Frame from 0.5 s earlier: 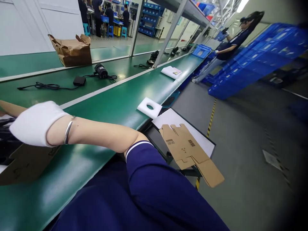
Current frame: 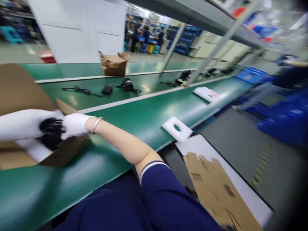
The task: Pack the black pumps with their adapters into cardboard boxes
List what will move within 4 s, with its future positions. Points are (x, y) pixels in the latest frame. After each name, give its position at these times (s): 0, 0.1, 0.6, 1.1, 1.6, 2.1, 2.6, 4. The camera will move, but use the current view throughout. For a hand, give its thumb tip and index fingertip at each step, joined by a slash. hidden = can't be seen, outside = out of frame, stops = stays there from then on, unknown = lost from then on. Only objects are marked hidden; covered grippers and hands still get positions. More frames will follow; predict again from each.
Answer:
brown cardboard box: (43, 141) (43, 141) (43, 141) (43, 141) (43, 141) (43, 141) (45, 128) (45, 128)
right hand: (61, 137)/(72, 133) (56, 142)/(71, 136) (66, 133)/(63, 125) (63, 136)/(52, 113) (64, 138)/(54, 118) (65, 142)/(51, 122) unknown

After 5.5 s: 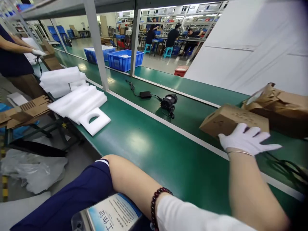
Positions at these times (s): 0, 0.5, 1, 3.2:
brown cardboard box: (233, 123) (229, 117) stops

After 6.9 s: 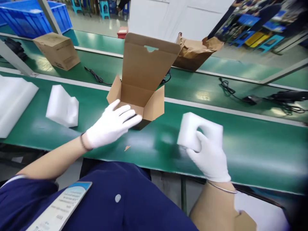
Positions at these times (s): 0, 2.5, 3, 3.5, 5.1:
black power adapter with cord: (251, 100) (251, 100) (235, 83) outside (166, 131)
right hand: (186, 146)/(189, 130) (207, 123)/(218, 121) (200, 89)/(201, 89) (216, 90)/(212, 99) unknown

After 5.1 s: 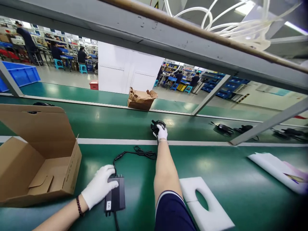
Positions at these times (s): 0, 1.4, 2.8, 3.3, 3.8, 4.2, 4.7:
white foam end cap: hidden outside hidden (51, 204) (51, 204) (51, 218) outside
left hand: (116, 182)/(117, 172) outside/(15, 222) outside outside outside/(21, 212) outside/(50, 225) (50, 199)/(60, 191)

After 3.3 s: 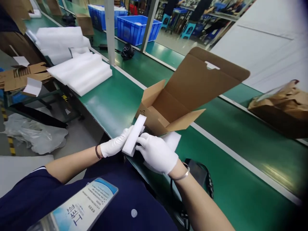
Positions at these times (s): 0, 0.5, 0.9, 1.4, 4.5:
black pump: (141, 145) (151, 142) (153, 145) (156, 149) (171, 103)
black power adapter with cord: (196, 175) (196, 175) (196, 175) (196, 175) (160, 156)
white foam end cap: (134, 135) (145, 136) (154, 132) (145, 145) (162, 95)
white foam end cap: (171, 141) (171, 141) (170, 149) (170, 160) (186, 102)
left hand: (130, 128)/(142, 129) (146, 130)/(152, 131) (181, 187)/(187, 158) (196, 145)/(184, 142) (148, 160)/(163, 155)
right hand: (138, 147)/(137, 147) (143, 148)/(146, 142) (177, 220)/(180, 210) (226, 139)/(197, 148) (156, 184)/(160, 188)

